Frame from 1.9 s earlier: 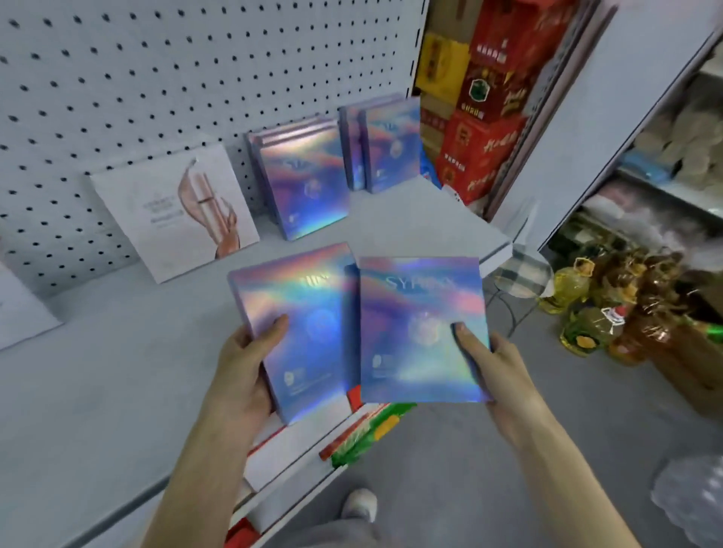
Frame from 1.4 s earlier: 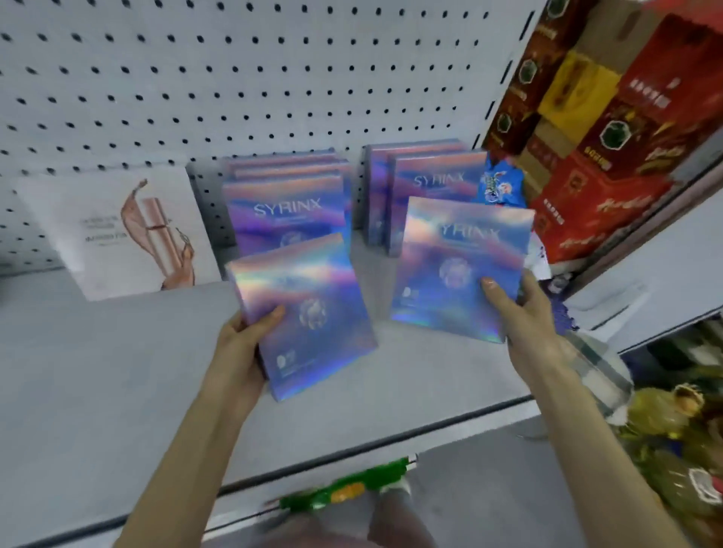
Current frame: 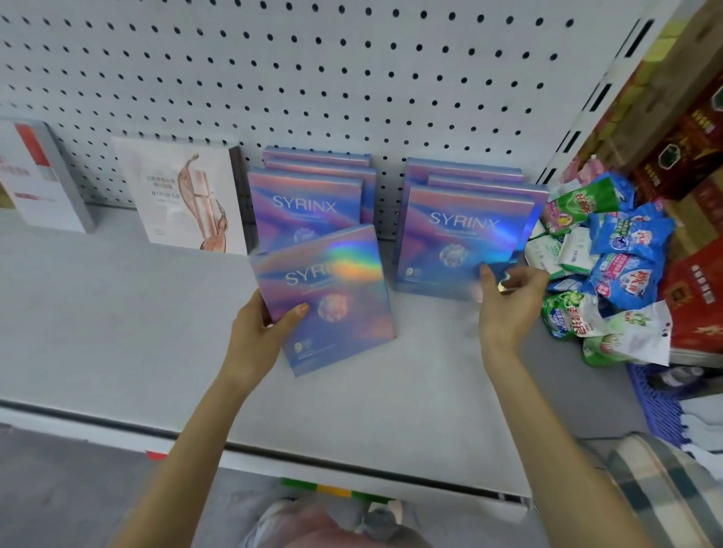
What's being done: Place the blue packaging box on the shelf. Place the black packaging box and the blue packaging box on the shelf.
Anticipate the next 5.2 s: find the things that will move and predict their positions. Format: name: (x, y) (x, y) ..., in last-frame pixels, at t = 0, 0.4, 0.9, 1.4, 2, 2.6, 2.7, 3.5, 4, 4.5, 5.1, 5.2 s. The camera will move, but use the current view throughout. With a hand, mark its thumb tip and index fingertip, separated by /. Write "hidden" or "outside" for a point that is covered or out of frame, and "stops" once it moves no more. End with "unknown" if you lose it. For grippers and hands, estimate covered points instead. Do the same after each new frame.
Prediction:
iridescent blue SYRINX box: (325, 299) (310, 284) (294, 237) (287, 243) stops
left hand: (308, 305)/(295, 287) (291, 290)/(273, 270) (273, 240)/(256, 220) (215, 276)/(204, 251) outside outside outside outside outside outside outside outside
right hand: (486, 264)/(511, 275) (339, 287)/(357, 277) (331, 252)/(349, 248) (306, 311)/(327, 298) outside outside outside outside outside outside outside outside

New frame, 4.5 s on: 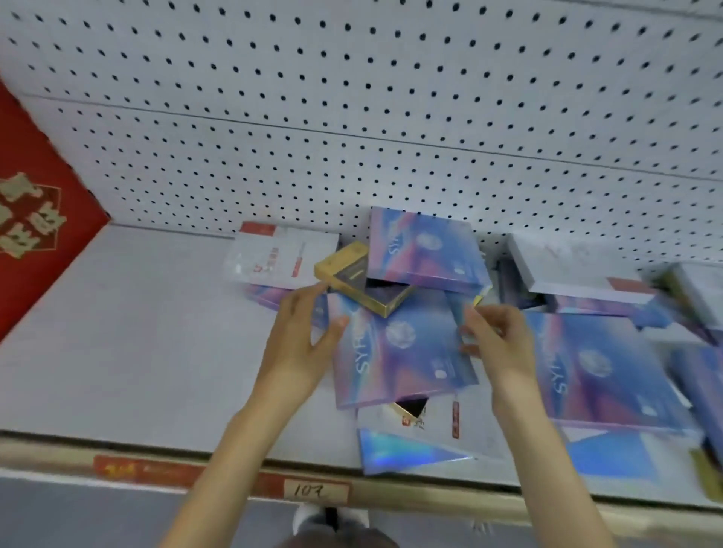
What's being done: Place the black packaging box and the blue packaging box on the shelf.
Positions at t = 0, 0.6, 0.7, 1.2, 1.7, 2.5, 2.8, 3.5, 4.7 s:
iridescent blue SYRINX box: (427, 249) (451, 256) (470, 264) (505, 313) (630, 521) outside outside outside outside
black and gold 377 box: (361, 278) (365, 273) (368, 274) (355, 266) (465, 394) outside outside outside outside
left hand: (342, 317)/(332, 282) (353, 281)/(344, 262) (349, 271)/(334, 254) (330, 253)/(320, 232) (441, 353)/(456, 351) outside outside outside outside
right hand: (466, 308)/(475, 311) (490, 280)/(482, 271) (504, 294)/(495, 280) (522, 383)/(525, 345) outside/(584, 520) outside outside outside outside

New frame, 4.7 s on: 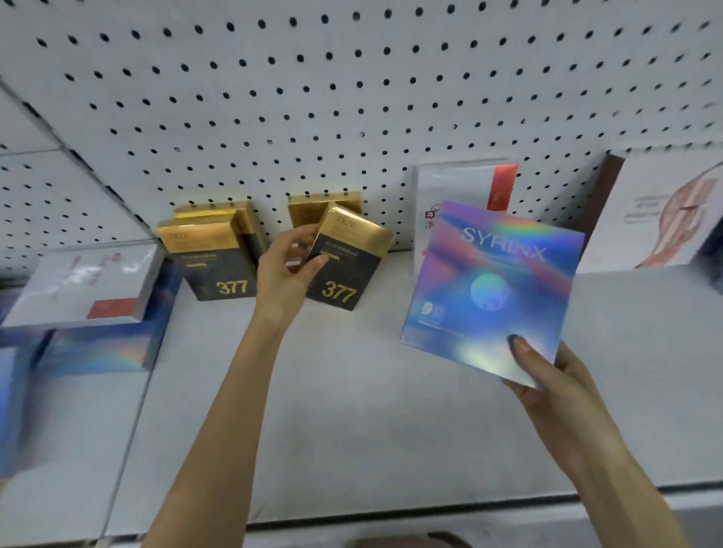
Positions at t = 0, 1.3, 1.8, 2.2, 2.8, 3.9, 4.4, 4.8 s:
iridescent blue SYRINX box: (493, 293) (477, 339) (511, 335) (679, 342) outside outside outside hidden
left hand: (323, 254)/(319, 227) (333, 252)/(315, 237) (329, 280)/(302, 265) (612, 368)/(582, 340) outside outside outside outside
right hand: (515, 343)/(499, 316) (500, 393)/(492, 364) (531, 386)/(527, 352) (688, 393)/(668, 360) outside outside outside outside

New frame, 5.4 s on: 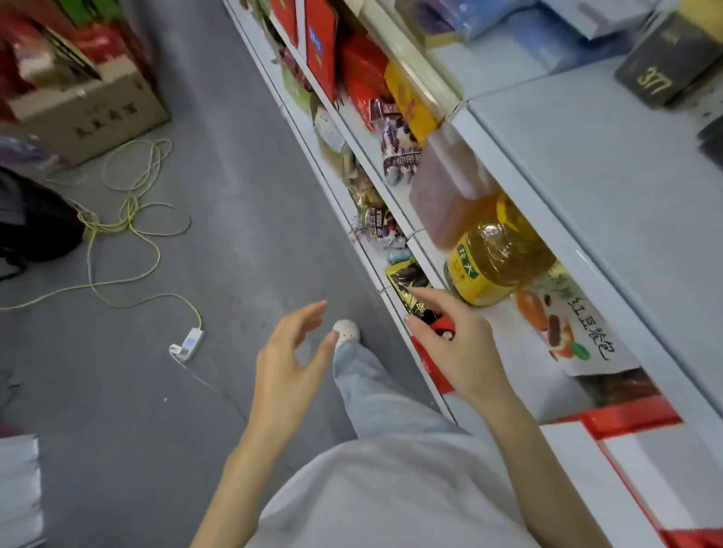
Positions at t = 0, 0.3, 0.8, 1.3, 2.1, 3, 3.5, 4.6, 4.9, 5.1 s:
black and gold 377 box: hidden hidden outside outside outside outside outside outside outside (546, 54)
left hand: (334, 335)/(332, 305) (254, 165)/(251, 136) (219, 61)/(222, 37) outside outside outside outside outside outside outside
right hand: (406, 316)/(405, 285) (326, 148)/(326, 123) (269, 36)/(271, 19) outside outside outside outside outside (460, 7)/(479, 18) (541, 73)/(559, 79)

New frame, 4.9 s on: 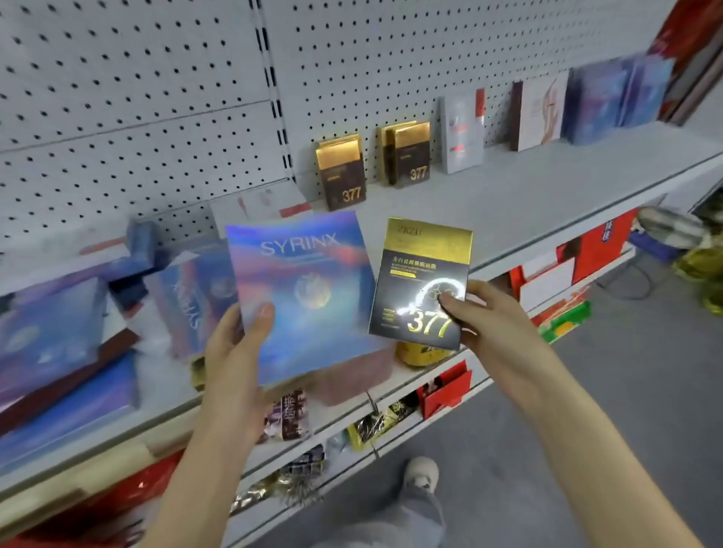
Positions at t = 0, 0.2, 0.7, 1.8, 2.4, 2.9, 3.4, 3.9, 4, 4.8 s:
iridescent blue SYRINX box: (307, 294) (349, 236) (344, 193) (396, 186) (636, 127) (673, 107) (647, 84) (639, 88) (641, 89) (713, 95)
black and gold 377 box: (421, 284) (463, 242) (393, 180) (351, 180) stops
left hand: (273, 305)/(275, 296) (310, 253)/(313, 245) (313, 220)/(305, 219) (360, 223)/(356, 213) (600, 153)/(591, 149) (627, 140)/(627, 122) (624, 115)/(609, 96) (611, 127)/(614, 99) (615, 125)/(616, 96) outside/(722, 261)
right hand: (438, 295)/(437, 282) (475, 251)/(477, 241) (401, 188)/(400, 178) (404, 175)/(397, 190) (624, 155)/(620, 146) (657, 135)/(662, 123) (628, 119)/(634, 109) (621, 121)/(623, 117) (623, 122)/(622, 117) (718, 259)/(705, 246)

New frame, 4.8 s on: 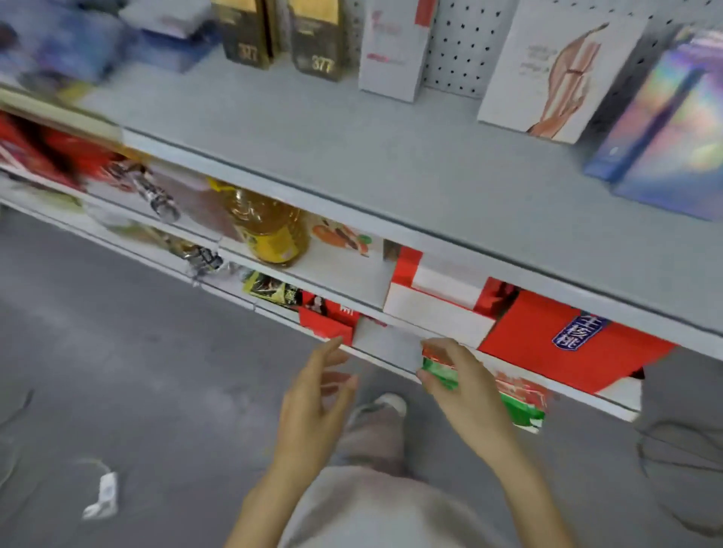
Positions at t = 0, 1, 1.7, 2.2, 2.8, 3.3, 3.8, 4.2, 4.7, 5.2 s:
black and gold 377 box: hidden outside outside outside outside outside outside outside outside (47, 43)
iridescent blue SYRINX box: hidden outside outside outside outside outside outside outside outside (89, 99)
left hand: (355, 379)/(348, 340) outside outside outside outside outside outside outside outside (40, 57)/(39, 13)
right hand: (416, 372)/(417, 344) outside outside outside outside outside outside outside outside (56, 120)/(104, 124)

